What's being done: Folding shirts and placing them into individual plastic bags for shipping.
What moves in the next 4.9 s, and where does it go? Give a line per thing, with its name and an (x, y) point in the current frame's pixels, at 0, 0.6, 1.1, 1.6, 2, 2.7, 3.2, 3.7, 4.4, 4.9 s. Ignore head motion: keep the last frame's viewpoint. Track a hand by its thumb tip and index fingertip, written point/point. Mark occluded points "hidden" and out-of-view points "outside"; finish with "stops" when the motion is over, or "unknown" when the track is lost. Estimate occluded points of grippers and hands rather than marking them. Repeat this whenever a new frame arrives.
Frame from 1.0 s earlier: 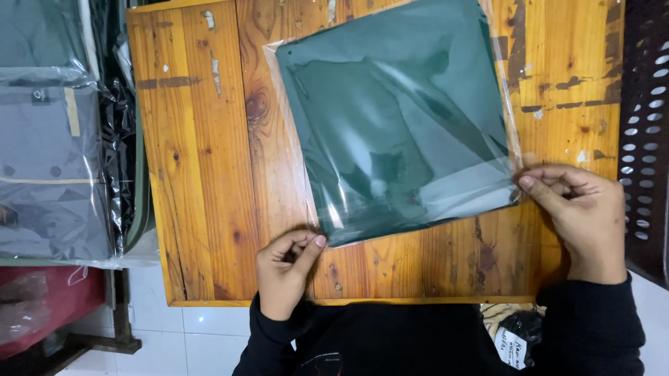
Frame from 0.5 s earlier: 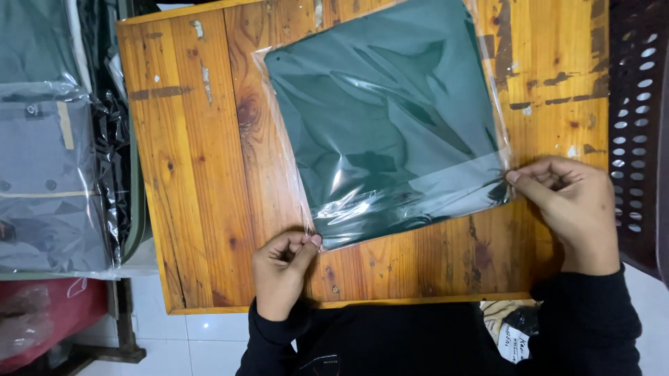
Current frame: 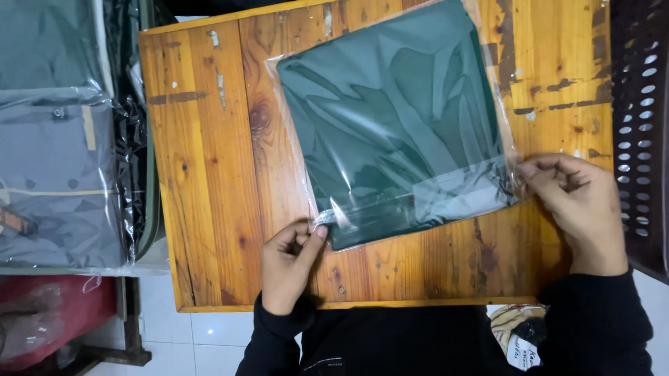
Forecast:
dark green folded shirt in clear plastic bag: (391, 125) (395, 125) (392, 121) (389, 130) (389, 142) (381, 159) (378, 153) (388, 143) (284, 180) (254, 216)
left hand: (322, 229)/(326, 240) (309, 218)/(307, 214) (377, 220)/(361, 170) (325, 216)/(297, 164) (310, 194)/(292, 168) (238, 240)/(166, 209) (318, 184)/(296, 138) (298, 180)/(286, 145) (268, 341)/(282, 317) (175, 222)/(155, 200)
right hand: (526, 171)/(522, 162) (520, 161)/(548, 146) (429, 191)/(438, 134) (577, 154)/(546, 122) (380, 258)/(383, 210) (481, 202)/(454, 150) (407, 155)/(431, 108) (470, 166)/(494, 123) (305, 137)/(294, 97) (343, 225)/(317, 172)

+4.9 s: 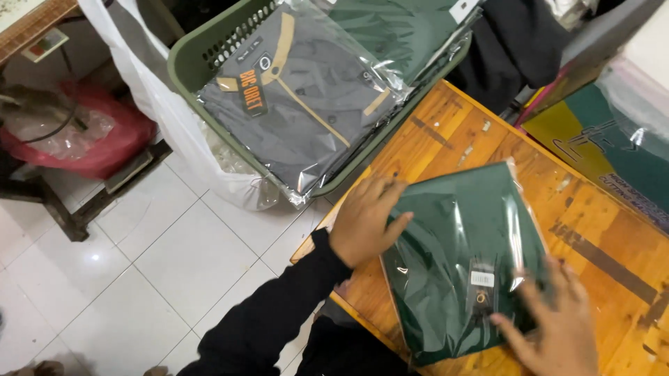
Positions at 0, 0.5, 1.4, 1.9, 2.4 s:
dark green folded shirt in clear plastic bag: (464, 261) (465, 259) (303, 101) (306, 90) (306, 90)
left hand: (414, 215)/(407, 187) (417, 199)/(415, 184) (255, 68)/(238, 37) (263, 76)/(237, 29) (342, 190)/(358, 158)
right hand: (496, 317)/(515, 271) (502, 318)/(526, 296) (336, 141)/(350, 109) (345, 148)/(360, 112) (557, 278)/(577, 252)

